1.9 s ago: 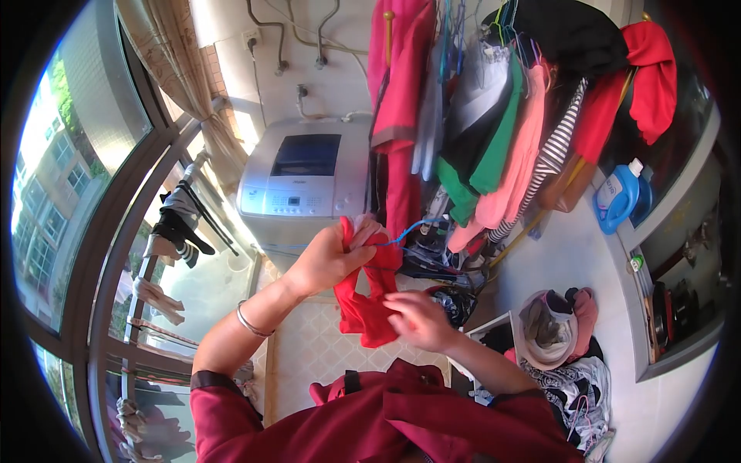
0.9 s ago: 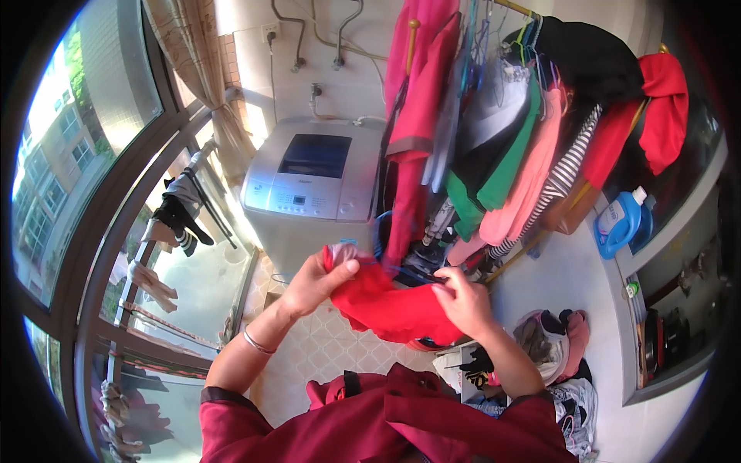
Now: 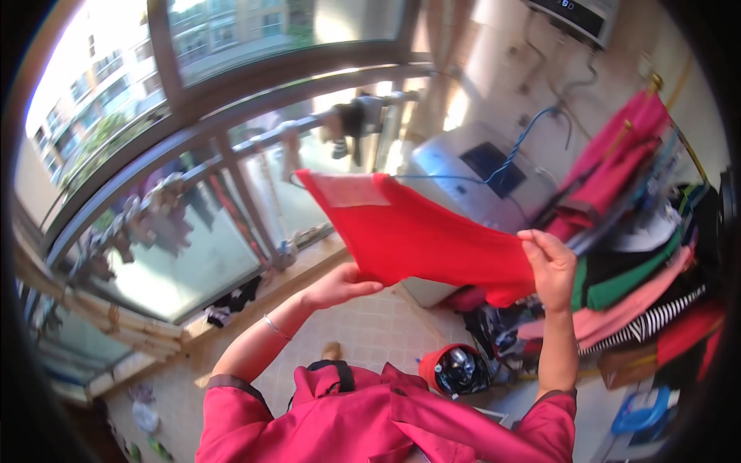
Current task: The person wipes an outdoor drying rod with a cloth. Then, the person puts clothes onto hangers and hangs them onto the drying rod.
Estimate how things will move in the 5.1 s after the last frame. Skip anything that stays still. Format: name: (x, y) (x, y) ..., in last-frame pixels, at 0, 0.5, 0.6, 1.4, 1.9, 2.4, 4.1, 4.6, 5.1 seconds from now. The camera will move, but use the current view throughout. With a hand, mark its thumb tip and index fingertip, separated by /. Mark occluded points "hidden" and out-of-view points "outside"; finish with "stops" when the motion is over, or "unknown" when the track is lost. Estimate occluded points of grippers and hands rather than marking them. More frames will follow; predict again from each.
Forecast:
red underwear: (417, 241) (252, 230) (198, 226) (75, 113) (123, 75) (187, 108) hidden (184, 112) (184, 112)
blue wire hanger: (486, 181) (301, 131) (239, 122) hidden hidden hidden hidden hidden hidden
left hand: (378, 286)/(387, 275) (205, 286)/(205, 278) (175, 286)/(176, 280) (70, 223)/(67, 217) (65, 213)/(64, 208) (65, 222)/(63, 217) unknown
right hand: (526, 242)/(525, 233) (372, 167)/(368, 160) (286, 143)/(283, 138) (108, 31)/(112, 27) (117, 31)/(122, 26) (187, 58)/(191, 56) unknown

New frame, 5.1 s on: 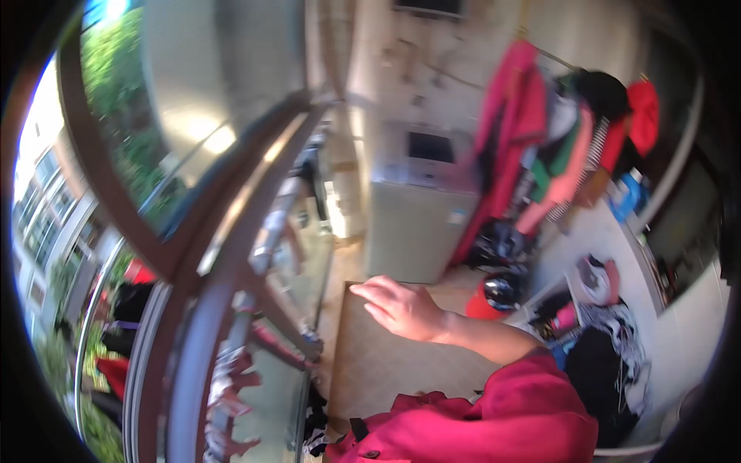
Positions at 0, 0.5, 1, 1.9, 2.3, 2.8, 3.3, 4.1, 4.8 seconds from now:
dark purple underwear: hidden (592, 264) (592, 264) (592, 264) (592, 264) (596, 267) (618, 250) (567, 230) (525, 226)
pink wire hanger: hidden (626, 362) (626, 362) (616, 369) (646, 347) (644, 312) (642, 294) (587, 213) (519, 195)

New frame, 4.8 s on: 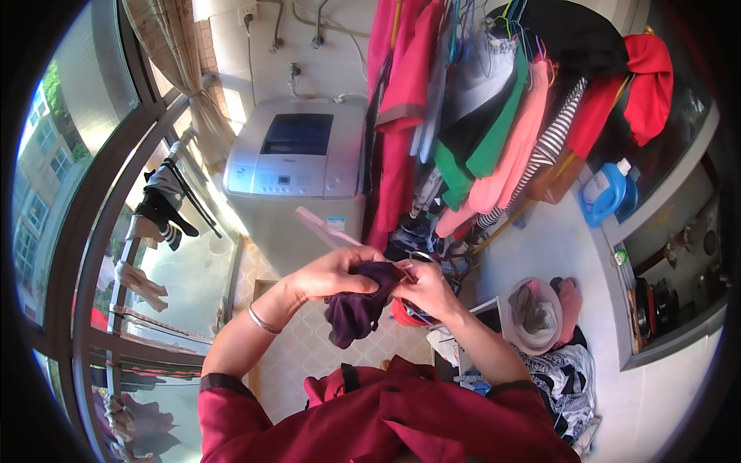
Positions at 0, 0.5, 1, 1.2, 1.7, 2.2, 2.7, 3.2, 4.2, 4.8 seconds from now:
dark purple underwear: (361, 301) (383, 281) (385, 286) (378, 298) (359, 277) (391, 285) (382, 272) (368, 329) hidden hidden
pink wire hanger: (353, 245) (432, 231) (462, 242) (456, 240) (493, 279) (519, 259) (433, 259) (367, 338) hidden hidden
left hand: (372, 286)/(381, 274) (338, 278)/(345, 264) (357, 281)/(371, 268) (358, 283)/(371, 269) (379, 262)/(376, 252) (407, 250)/(401, 237) (329, 244)/(322, 235) (282, 305)/(284, 294) unknown
right hand: (394, 282)/(392, 273) (433, 256)/(433, 259) (447, 251)/(445, 252) (450, 258)/(447, 257) (473, 279)/(467, 286) (402, 323)/(402, 303) (450, 287)/(462, 272) (420, 271)/(411, 259) unknown

